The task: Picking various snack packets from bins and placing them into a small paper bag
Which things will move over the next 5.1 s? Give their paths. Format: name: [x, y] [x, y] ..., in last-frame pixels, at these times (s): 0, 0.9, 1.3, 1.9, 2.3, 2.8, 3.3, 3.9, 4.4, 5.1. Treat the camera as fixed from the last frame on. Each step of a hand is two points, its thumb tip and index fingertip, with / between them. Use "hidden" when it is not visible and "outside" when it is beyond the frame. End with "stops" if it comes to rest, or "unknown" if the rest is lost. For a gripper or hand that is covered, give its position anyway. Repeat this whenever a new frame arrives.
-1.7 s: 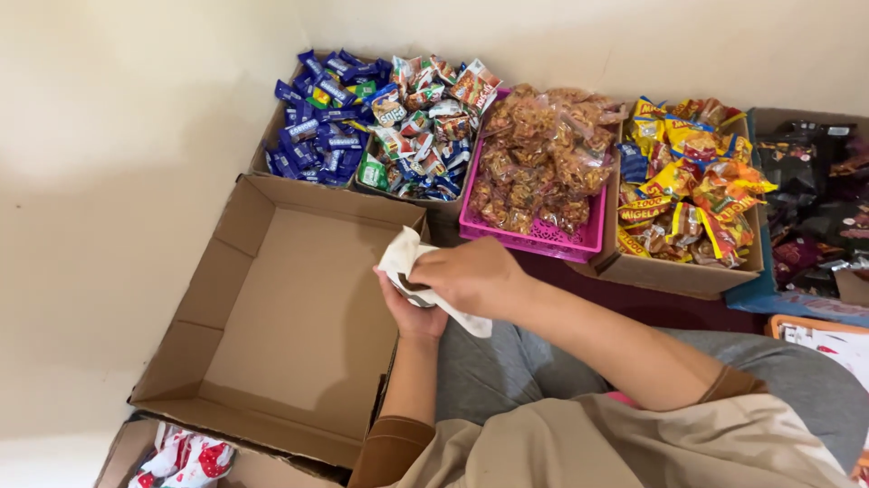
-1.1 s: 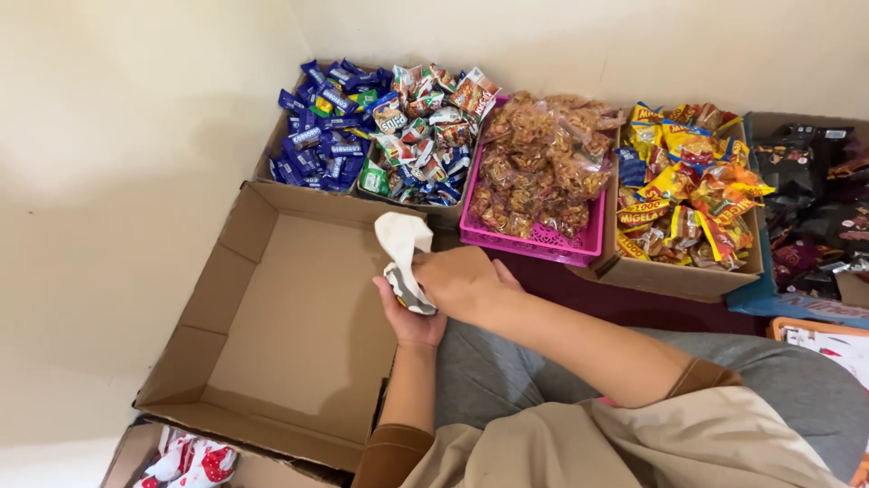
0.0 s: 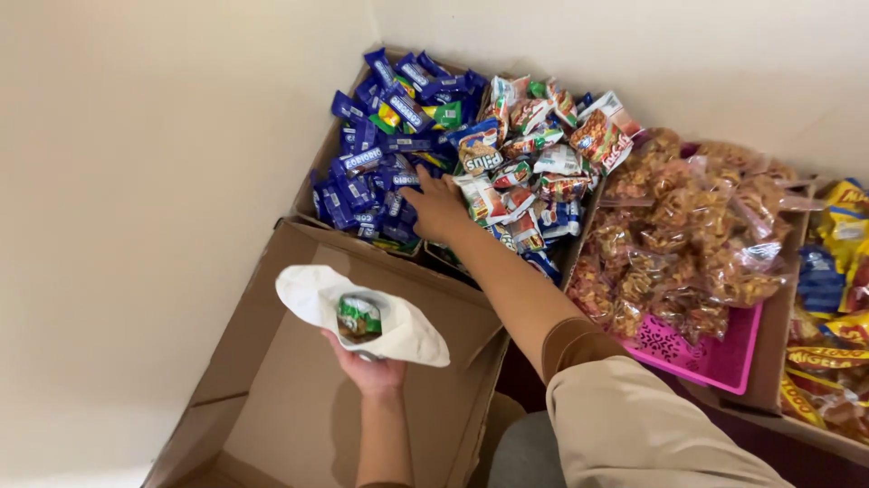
white penguin-print bag: [361, 321] [386, 288] [383, 288] [398, 306] [391, 298] [405, 306] [473, 348] outside outside outside
blue snack packet: [395, 201] [415, 225] [396, 283] [409, 319] [414, 310] [434, 323] [530, 400] outside outside outside
left hand: [326, 330]/[344, 298] [345, 295]/[369, 270] [349, 296]/[376, 270] [347, 301]/[385, 277] [396, 284]/[400, 289] [411, 291]/[410, 286] [470, 330]/[467, 339] outside outside outside
right hand: [418, 224]/[405, 193] [423, 255]/[415, 247] [421, 302]/[406, 303] [435, 336]/[425, 344] [441, 323]/[432, 331] [468, 327]/[431, 308] [515, 413]/[514, 376] outside outside outside

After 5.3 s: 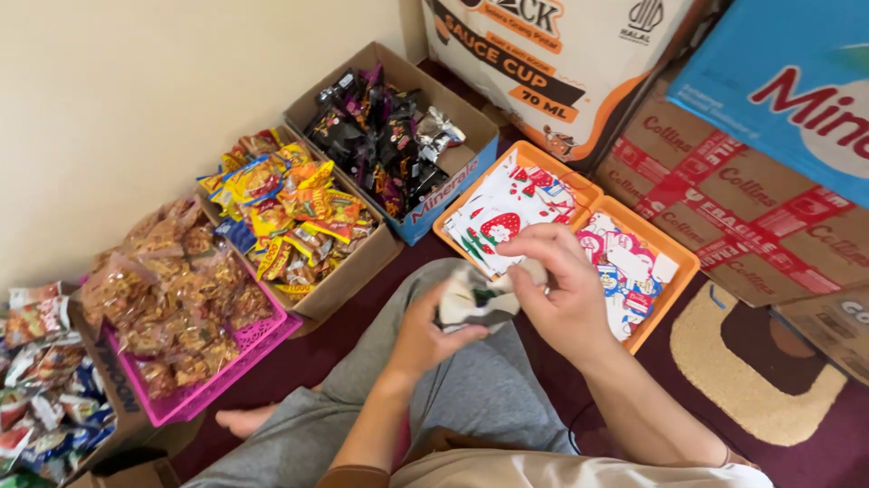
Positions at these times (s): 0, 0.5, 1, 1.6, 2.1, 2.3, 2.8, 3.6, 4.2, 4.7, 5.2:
white penguin-print bag: [478, 298] [468, 301] [431, 304] [431, 304] [432, 304] [434, 303] [436, 304] [441, 301] [456, 298] [468, 306] [469, 309]
blue snack packet: [446, 316] [466, 316] [437, 309] [437, 308] [439, 309] [442, 308] [443, 311] [450, 312] hidden hidden hidden
small paper gift tag: hidden hidden hidden hidden hidden [589, 292] [591, 269] [552, 260] [506, 263] [503, 268] [487, 270]
left hand: [491, 332]/[465, 283] [478, 340]/[447, 279] [452, 327]/[432, 286] [453, 324]/[432, 285] [454, 326]/[433, 284] [456, 327]/[435, 284] [455, 329]/[435, 286] [463, 331]/[433, 276] [495, 294]/[459, 245] [479, 271]/[481, 265] [473, 270]/[472, 258]
right hand: [510, 266]/[500, 246] [520, 269]/[505, 235] [577, 238]/[569, 230] [582, 288]/[580, 293] [583, 295]/[581, 297] [589, 295]/[582, 304] [603, 255]/[600, 258] [510, 263]/[503, 232] [478, 265]/[482, 264] [502, 254]/[482, 240] [478, 271]/[477, 245]

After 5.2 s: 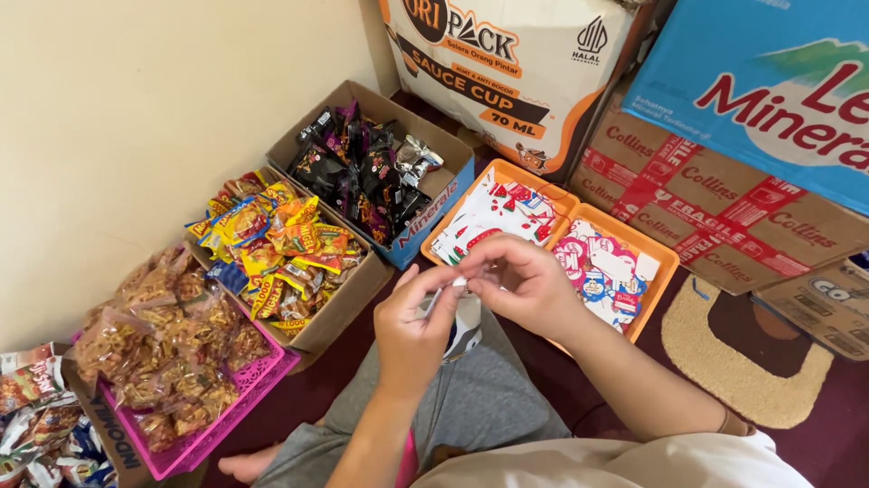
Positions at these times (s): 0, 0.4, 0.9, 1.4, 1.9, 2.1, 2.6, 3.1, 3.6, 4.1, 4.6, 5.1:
white penguin-print bag: [462, 321] [461, 322] [452, 316] [456, 318] [456, 313] [461, 313] [465, 310] [442, 320] [429, 317] [448, 290] [453, 294] [459, 303]
left hand: [462, 284]/[459, 272] [458, 286]/[455, 281] [470, 309]/[449, 267] [473, 298]/[464, 284] [480, 297]/[460, 267] [475, 296]/[475, 287] [479, 325]/[470, 307] [435, 304]/[440, 317] [396, 298]/[418, 287] [399, 263]/[416, 248] [442, 267]/[403, 230] [463, 277]/[452, 275]
right hand: [467, 284]/[463, 260] [466, 290]/[466, 268] [462, 285]/[463, 256] [462, 285]/[468, 237] [466, 280]/[475, 230] [472, 278]/[481, 231] [471, 275]/[477, 239] [455, 309]/[452, 283] [447, 310]/[440, 297] [460, 246]/[450, 260] [459, 273]/[436, 259] [459, 260]/[467, 252]

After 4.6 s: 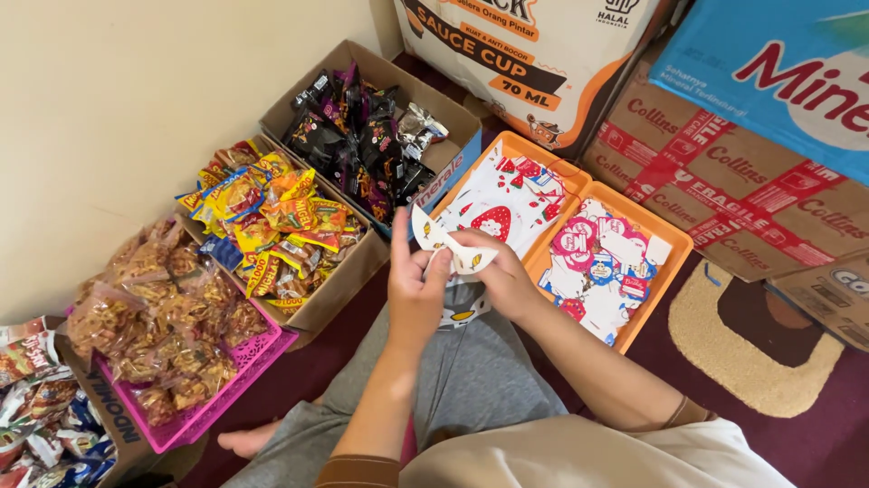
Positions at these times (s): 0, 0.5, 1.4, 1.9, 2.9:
white penguin-print bag: [458, 282] [462, 291] [456, 288] [439, 295] [423, 270]
left hand: [447, 253]/[406, 212] [469, 265]/[457, 262] [437, 252]/[434, 245] [414, 247]/[419, 247] [420, 292]/[379, 240]
right hand: [464, 259]/[441, 243] [465, 244]/[474, 236] [444, 271]/[457, 233] [453, 288]/[449, 289] [492, 297]/[481, 299]

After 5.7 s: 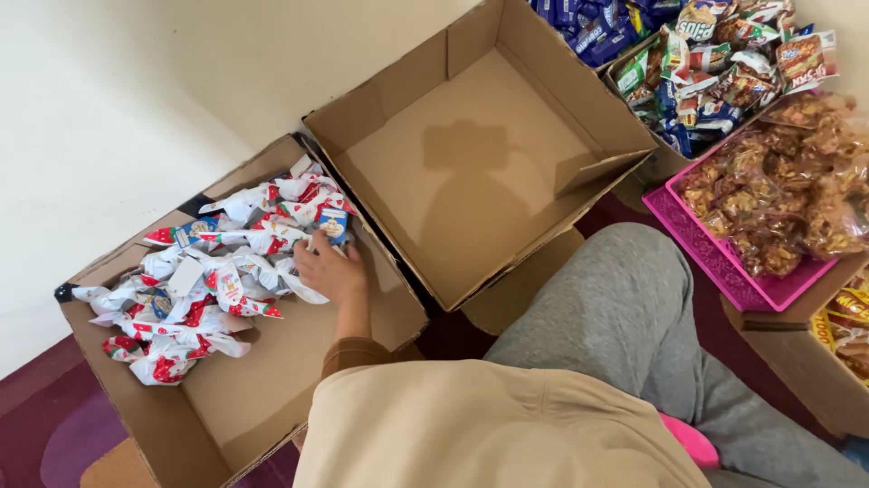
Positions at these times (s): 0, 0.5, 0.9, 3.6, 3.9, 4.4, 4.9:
left hand: [350, 251]/[322, 235] [362, 262]/[344, 229] [371, 205]/[340, 186] [736, 293]/[721, 292] [795, 381]/[796, 389] outside/[860, 475] [848, 452]/[840, 441]

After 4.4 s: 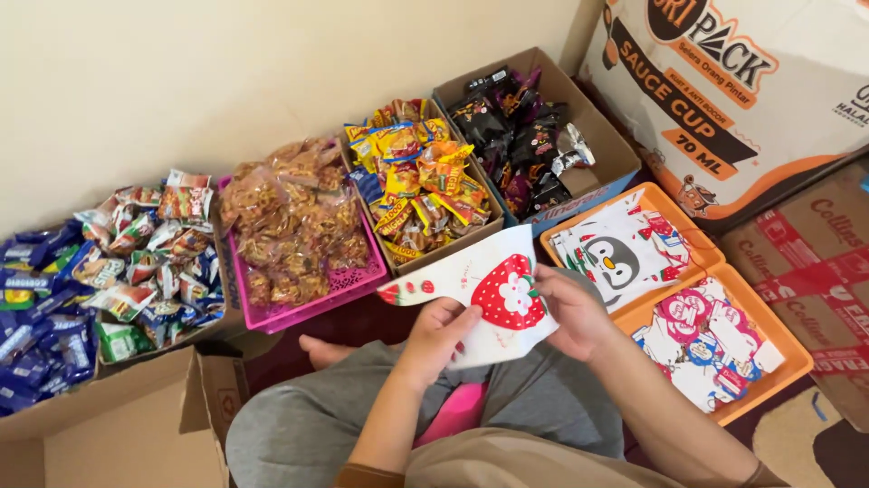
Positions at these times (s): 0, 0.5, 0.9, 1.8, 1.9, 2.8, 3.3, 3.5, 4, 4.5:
white strawberry-print bag: [492, 298] [445, 335] [437, 331] [225, 437] [208, 472] [213, 451] [263, 448] [265, 458] [255, 407] [256, 382]
left hand: [478, 308]/[477, 319] [444, 342]/[444, 333] [413, 337]/[417, 329] [227, 453]/[213, 458] [230, 460]/[213, 457] outside/[190, 463] outside outside [277, 437]/[181, 452] [274, 390]/[173, 413]
right hand: [530, 290]/[510, 270] [459, 330]/[456, 317] [451, 305]/[460, 288] [269, 407]/[251, 364] [235, 461]/[207, 455] [236, 456]/[259, 447] [251, 446]/[260, 448] [268, 403]/[268, 408] [266, 407]/[238, 377] [276, 390]/[260, 376]

